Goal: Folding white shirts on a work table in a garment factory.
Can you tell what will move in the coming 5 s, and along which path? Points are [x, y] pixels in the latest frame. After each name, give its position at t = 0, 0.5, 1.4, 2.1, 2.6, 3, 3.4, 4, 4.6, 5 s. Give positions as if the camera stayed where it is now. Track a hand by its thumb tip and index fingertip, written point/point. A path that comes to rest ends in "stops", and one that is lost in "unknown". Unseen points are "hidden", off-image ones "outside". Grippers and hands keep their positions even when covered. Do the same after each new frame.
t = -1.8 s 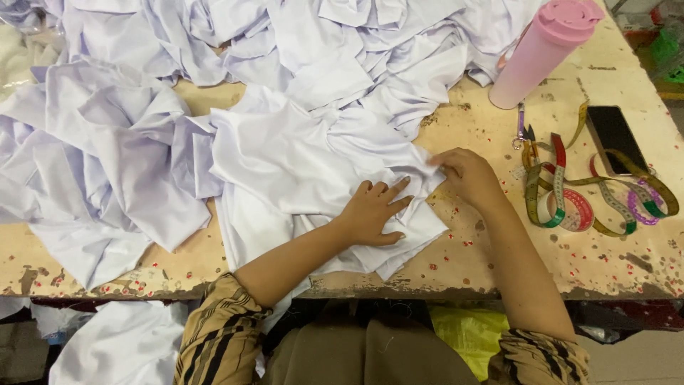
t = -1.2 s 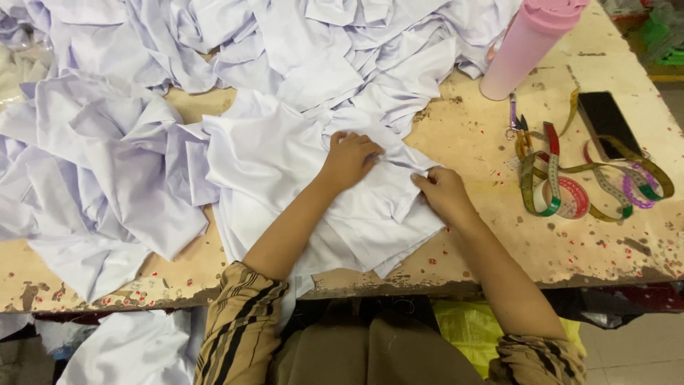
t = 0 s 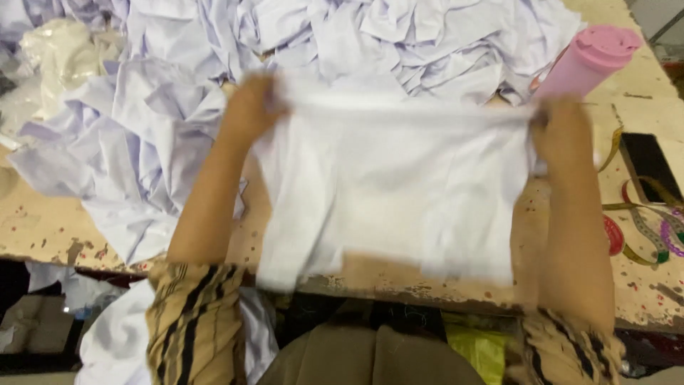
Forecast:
white shirt: [395, 182] [387, 187] [389, 182] [325, 183] [286, 138] [115, 133] [166, 129] [168, 197] outside outside
bunch of white shirts: [128, 155] [128, 155] [128, 155] [128, 155] [128, 155] [179, 199] [218, 178] [223, 210] outside outside
left hand: [291, 115]/[278, 82] [297, 216]/[294, 206] [263, 205]/[267, 195] [250, 177]/[263, 187] [257, 155]/[241, 142] [98, 156]/[46, 163] [150, 167]/[134, 179] [131, 254]/[108, 262] outside outside
right hand: [536, 126]/[534, 123] [468, 221]/[474, 224] [524, 206]/[529, 190] [377, 172]/[376, 153] [303, 128]/[312, 96] [159, 130]/[194, 86] [204, 138]/[246, 97] [206, 188]/[207, 175] outside/[173, 379] outside/[186, 326]

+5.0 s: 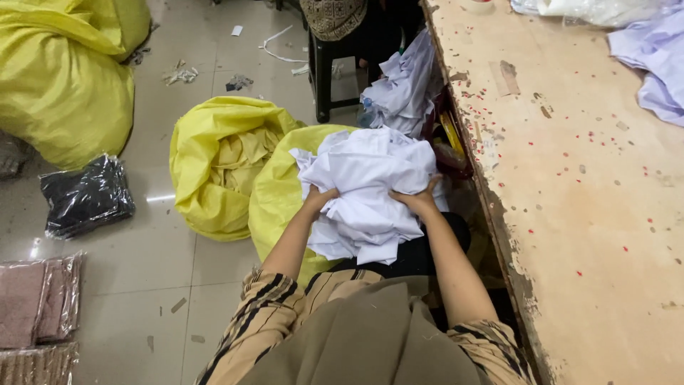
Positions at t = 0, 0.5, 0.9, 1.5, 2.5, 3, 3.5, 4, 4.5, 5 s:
white shirt: [366, 182] [341, 152] [326, 174] [329, 171] hidden hidden hidden hidden hidden hidden
bunch of white shirts: [363, 205] [341, 178] [341, 187] [344, 181] [463, 164] stops
left hand: [338, 194]/[310, 186] [302, 181]/[266, 165] [317, 184]/[289, 160] [368, 205]/[371, 190] outside outside outside outside outside [679, 274]/outside
right hand: [390, 194]/[434, 174] [372, 190]/[396, 176] [399, 200]/[401, 180] [392, 196]/[393, 182] outside outside outside outside outside outside

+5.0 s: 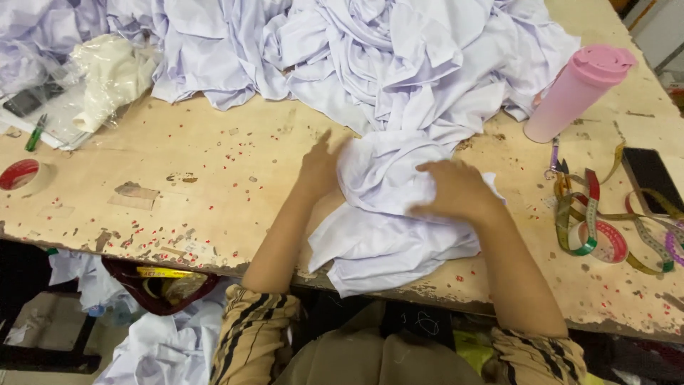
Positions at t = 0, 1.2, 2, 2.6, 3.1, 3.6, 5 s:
white shirt: [395, 209] [387, 259] [369, 241] [375, 237] [369, 232] [368, 234] [343, 238]
left hand: [346, 181]/[348, 151] [293, 185]/[296, 161] [349, 192]/[351, 186] [371, 217]/[370, 196] [369, 221]/[369, 195] [369, 221]/[369, 195] [381, 154]/[379, 153]
right hand: [415, 207]/[420, 168] [546, 199]/[535, 181] [420, 200]/[418, 193] [384, 207]/[386, 201] [384, 196]/[384, 199] [384, 204]/[384, 200] [433, 135]/[426, 108]

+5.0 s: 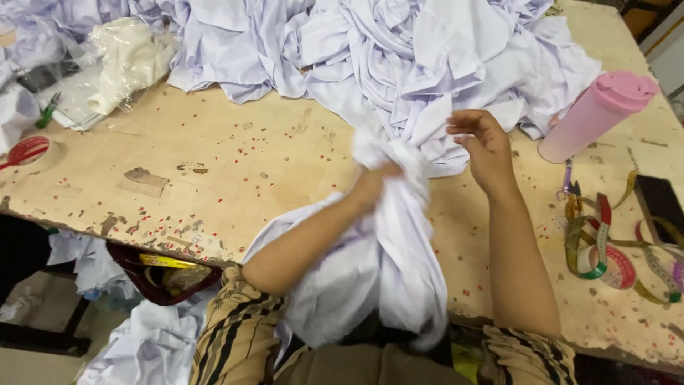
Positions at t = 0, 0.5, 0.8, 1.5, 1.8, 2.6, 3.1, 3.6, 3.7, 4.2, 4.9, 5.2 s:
white shirt: [369, 251] [425, 211] [419, 225] [388, 191] [371, 199] [366, 186] [378, 222] [381, 243] [390, 214] [370, 221] [377, 231] [388, 225]
left hand: [399, 163]/[394, 162] [301, 130]/[310, 129] [349, 171]/[339, 142] [243, 125]/[220, 110] [309, 167]/[299, 145] [278, 146]/[280, 126] [250, 174]/[244, 173] [202, 119]/[185, 126] [214, 93]/[192, 98] [283, 175]/[274, 156] [295, 170]/[286, 142] [313, 183]/[308, 161]
right hand: [452, 147]/[446, 120] [546, 143]/[537, 140] [565, 162]/[580, 156] [613, 185]/[615, 173] [416, 133]/[420, 121] [491, 182]/[496, 157] [557, 268]/[562, 256] [680, 250]/[683, 252] [676, 186]/outside [497, 225]/[500, 226] [500, 208]/[514, 180] [547, 210]/[552, 191]

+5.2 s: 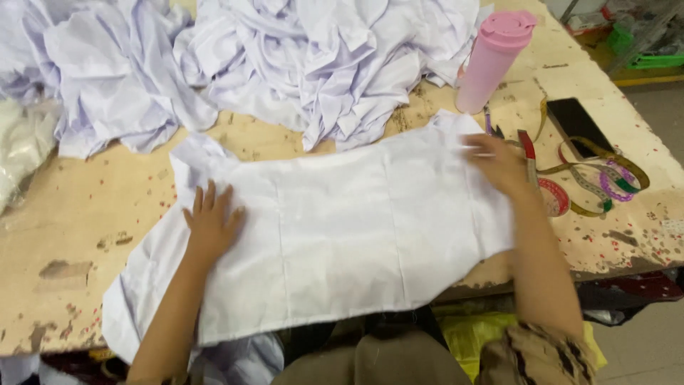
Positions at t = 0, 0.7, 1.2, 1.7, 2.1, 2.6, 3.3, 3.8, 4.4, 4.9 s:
multicolored measuring tape: [572, 171] [391, 148] [266, 230] [284, 226] [290, 222] [321, 171] [381, 165] [374, 167] [365, 168] [350, 171]
left hand: [240, 214]/[229, 193] [242, 225]/[246, 221] [191, 207]/[183, 202] [190, 204]/[187, 202] [184, 200]/[182, 198] [192, 204]/[188, 197] [187, 200]/[186, 198] stops
right hand: [469, 166]/[468, 146] [434, 132]/[420, 138] [227, 195]/[223, 195] [217, 200]/[215, 195] [220, 199]/[219, 194] [341, 177]/[346, 169] [476, 161]/[480, 156] stops

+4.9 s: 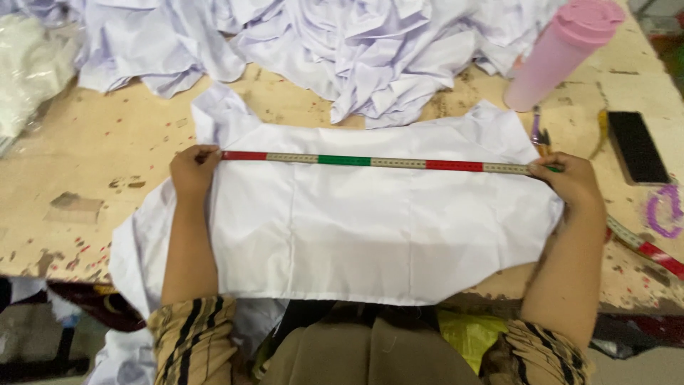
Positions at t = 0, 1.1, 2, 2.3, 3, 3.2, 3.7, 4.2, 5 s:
white shirt: [347, 214] [347, 214] [358, 172] [368, 96] [363, 154] [343, 159] [280, 240] [324, 206] [344, 185]
multicolored measuring tape: [406, 164] [559, 162] [650, 219] stops
left hand: [219, 153]/[216, 149] [213, 146]/[208, 138] [213, 91]/[209, 92] [199, 109]/[196, 111] [253, 178]/[248, 164] [325, 160]/[316, 171] [228, 187]/[220, 154] [239, 160]/[224, 117] [307, 182]/[308, 165]
right hand: [528, 170]/[534, 164] [615, 137]/[631, 126] [504, 102]/[516, 85] [548, 107]/[550, 97] [484, 173]/[484, 159] [402, 203]/[396, 182] [328, 199]/[322, 191] [446, 122]/[450, 114] [453, 144]/[469, 131]

